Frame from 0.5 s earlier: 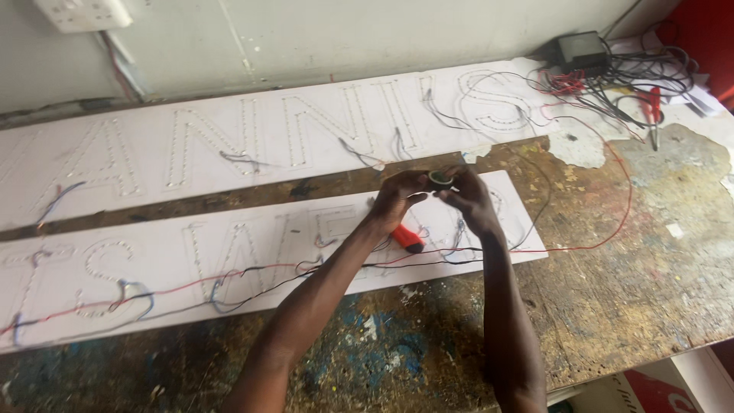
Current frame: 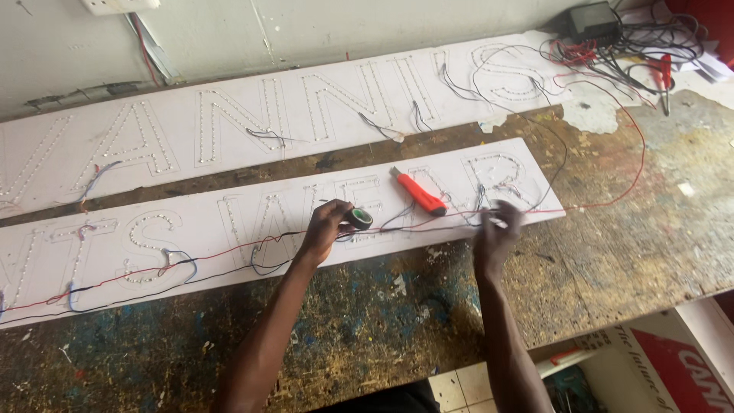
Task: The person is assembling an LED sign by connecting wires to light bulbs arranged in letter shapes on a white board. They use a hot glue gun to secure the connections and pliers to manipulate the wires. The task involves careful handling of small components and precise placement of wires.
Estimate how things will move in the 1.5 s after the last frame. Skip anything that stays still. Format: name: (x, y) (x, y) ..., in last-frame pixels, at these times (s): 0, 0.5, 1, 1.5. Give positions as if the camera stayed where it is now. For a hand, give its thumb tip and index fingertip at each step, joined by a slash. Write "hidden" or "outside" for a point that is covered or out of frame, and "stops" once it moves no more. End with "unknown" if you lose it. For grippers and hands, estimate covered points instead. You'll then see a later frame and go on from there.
roll of black electrical tape: (359, 218) (387, 245) (380, 237) (353, 226)
narrow white LED sign board lettered WEAR: (287, 227) (295, 217) (290, 209) (273, 209)
orange-handled pliers: hidden (495, 207) (502, 210) (415, 191)
left hand: (353, 205)/(356, 210) (397, 233)/(386, 233) (388, 226)/(382, 227) (348, 211)/(348, 216)
right hand: (483, 207)/(498, 199) (553, 176)/(547, 170) (499, 225)/(493, 203) (411, 195)/(404, 184)

